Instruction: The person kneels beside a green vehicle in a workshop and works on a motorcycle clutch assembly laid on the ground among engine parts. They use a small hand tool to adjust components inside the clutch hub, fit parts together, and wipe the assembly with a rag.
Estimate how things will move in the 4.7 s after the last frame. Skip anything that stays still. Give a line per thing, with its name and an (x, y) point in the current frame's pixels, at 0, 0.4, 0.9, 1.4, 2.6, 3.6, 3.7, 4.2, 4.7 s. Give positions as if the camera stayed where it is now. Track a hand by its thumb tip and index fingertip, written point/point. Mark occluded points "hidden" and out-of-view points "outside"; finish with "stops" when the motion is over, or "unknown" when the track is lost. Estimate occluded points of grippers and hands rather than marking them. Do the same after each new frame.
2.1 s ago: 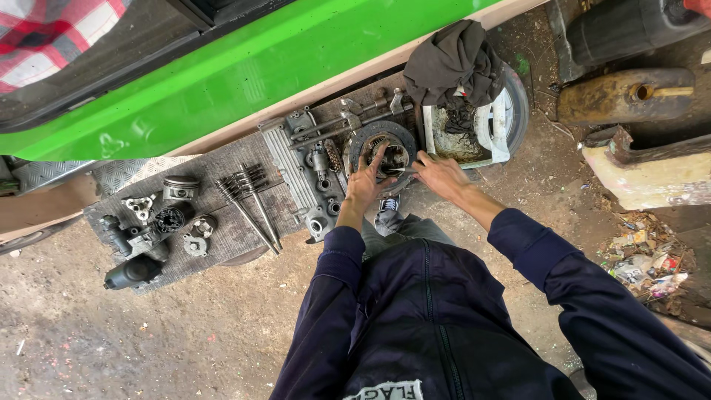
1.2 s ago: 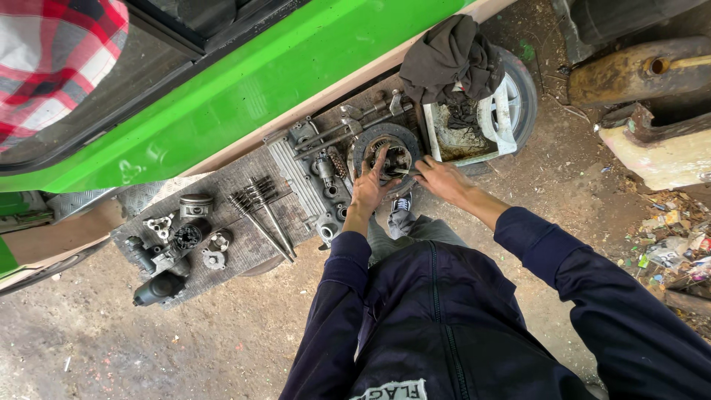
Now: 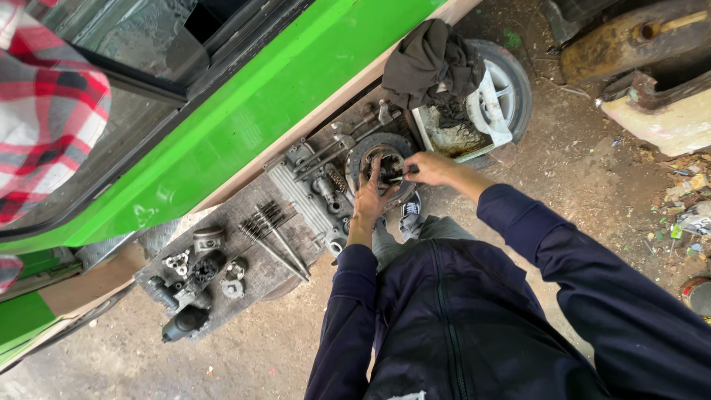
small metal hand tool: (402, 176) (403, 182) (409, 186) (411, 183) (412, 186) (411, 182) (408, 178) (411, 185) (413, 190)
left hand: (401, 189)/(376, 150) (407, 192)/(380, 153) (409, 194)/(383, 156) (412, 194)/(385, 156) (412, 195)/(386, 157) stops
right hand: (401, 180)/(404, 175) (403, 183)/(411, 189) (409, 188)/(411, 180) (411, 188)/(418, 176) (437, 194)/(424, 180) (413, 182)/(410, 176) (420, 183)/(413, 174) (413, 187)/(419, 186) (415, 192)/(413, 182)

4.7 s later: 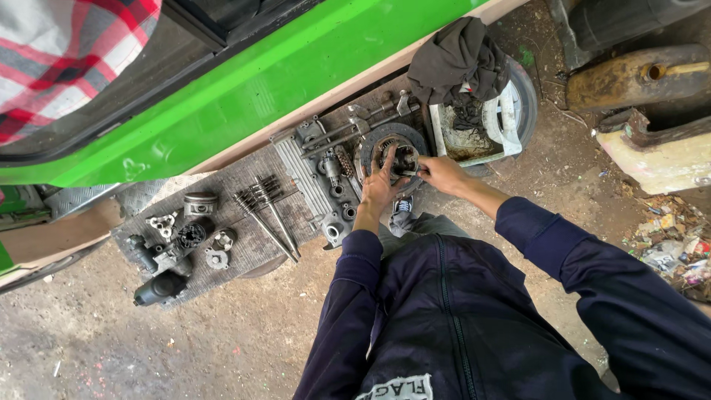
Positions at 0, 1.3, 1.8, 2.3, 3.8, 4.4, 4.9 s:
small metal hand tool: (413, 173) hidden (398, 162) (403, 168) (417, 170) (402, 158) (417, 177)
left hand: (413, 181)/(394, 138) (402, 172)/(401, 135) (409, 181)/(393, 136) stops
right hand: (415, 175)/(415, 165) (400, 172)/(402, 175) (405, 172)/(399, 161) (406, 174)/(401, 166) (422, 169)/(427, 172) (407, 170)/(404, 163) (421, 176)/(427, 177)

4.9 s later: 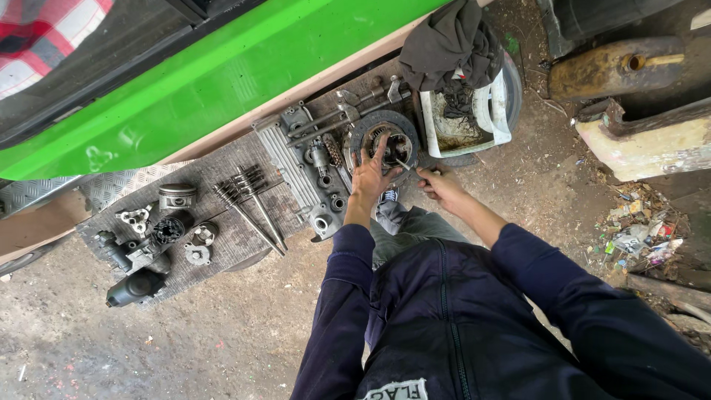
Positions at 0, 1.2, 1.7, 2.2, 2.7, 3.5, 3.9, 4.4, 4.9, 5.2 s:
small metal hand tool: (411, 169) (399, 157) (401, 156) (398, 162) (393, 153) (396, 151) (391, 148) (392, 149) (397, 156) (392, 151)
right hand: (416, 168)/(421, 169) (414, 169)/(403, 157) (400, 163)/(407, 155) (401, 180)/(397, 160) (399, 166)/(393, 149) (405, 163)/(400, 152) (393, 168)/(396, 157) (397, 161)/(387, 148) (402, 173)/(397, 163) (404, 171)/(391, 152)

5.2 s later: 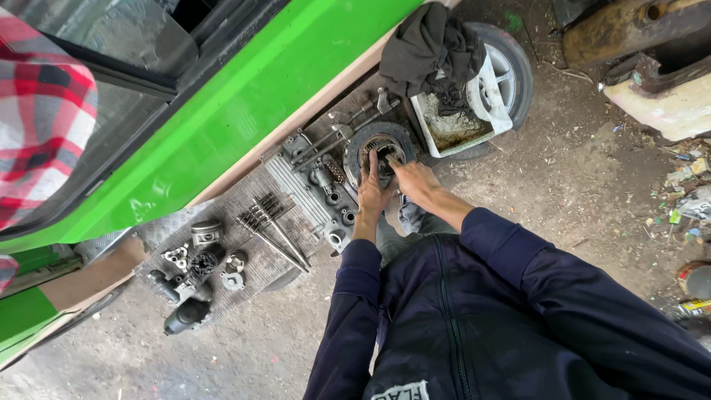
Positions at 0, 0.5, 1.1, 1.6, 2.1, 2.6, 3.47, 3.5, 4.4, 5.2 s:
small metal hand tool: (392, 160) (392, 167) (391, 155) (400, 168) (407, 173) (400, 168) (390, 166) (394, 168) (427, 141) hidden
left hand: (403, 178)/(371, 143) (402, 177)/(369, 143) (400, 174)/(369, 139) (408, 184)/(387, 143) (410, 184)/(389, 141) (400, 176)/(364, 137) (398, 173)/(363, 135) (398, 173)/(364, 136) (405, 143)/(375, 115) (395, 138)/(369, 122)
right hand: (407, 178)/(392, 161) (402, 176)/(397, 166) (399, 165)/(394, 152) (406, 175)/(402, 168) (413, 179)/(410, 173) (402, 179)/(401, 164) (397, 173)/(395, 170) (400, 174)/(398, 173) (419, 143)/(427, 137) (434, 52)/(440, 48)

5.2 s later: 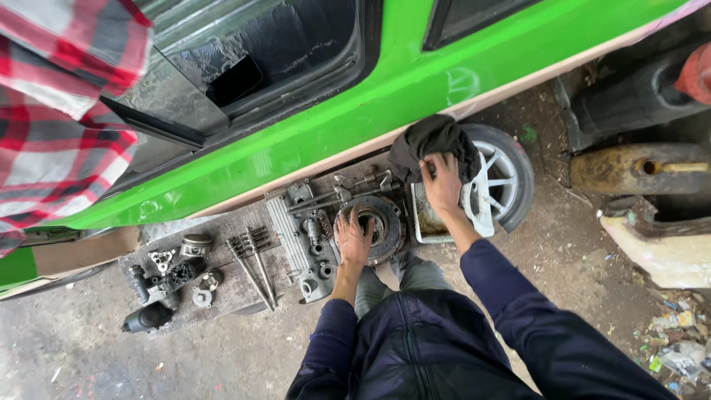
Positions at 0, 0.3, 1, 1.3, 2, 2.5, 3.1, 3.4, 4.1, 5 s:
dark gray rag: (434, 148) (427, 166) (424, 183) (416, 181) (400, 180) (403, 177) (410, 176) stops
left hand: (374, 220)/(356, 200) (399, 200)/(389, 174) (367, 213)/(357, 196) (371, 253)/(343, 222) (373, 245)/(343, 217) (374, 244)/(351, 209) (379, 246)/(361, 207) stops
right hand: (421, 163)/(428, 161) (408, 187)/(412, 180) (392, 220)/(388, 208) (371, 237)/(364, 221) (367, 236)/(351, 218) (364, 229)/(358, 217) (377, 233)/(376, 224) (374, 231)/(368, 216) (374, 233)/(376, 227) (383, 225)/(383, 211)

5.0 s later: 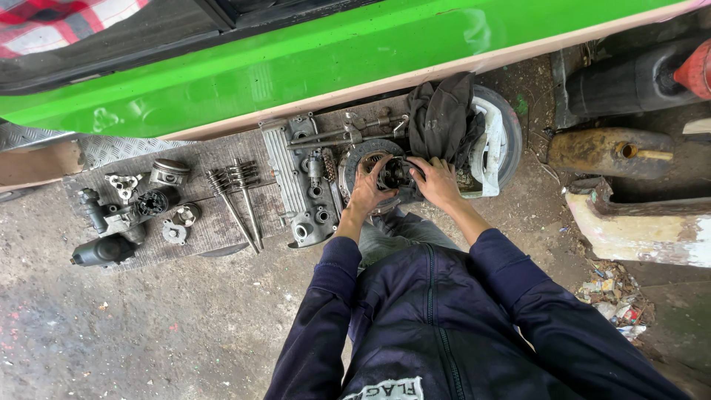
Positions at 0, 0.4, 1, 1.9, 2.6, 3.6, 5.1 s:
right hand: (409, 170)/(408, 155) (420, 170)/(413, 162) (394, 178)/(397, 156) (393, 176)/(394, 159) (392, 184)/(391, 171) (407, 184)/(405, 170) (414, 186)/(411, 167)

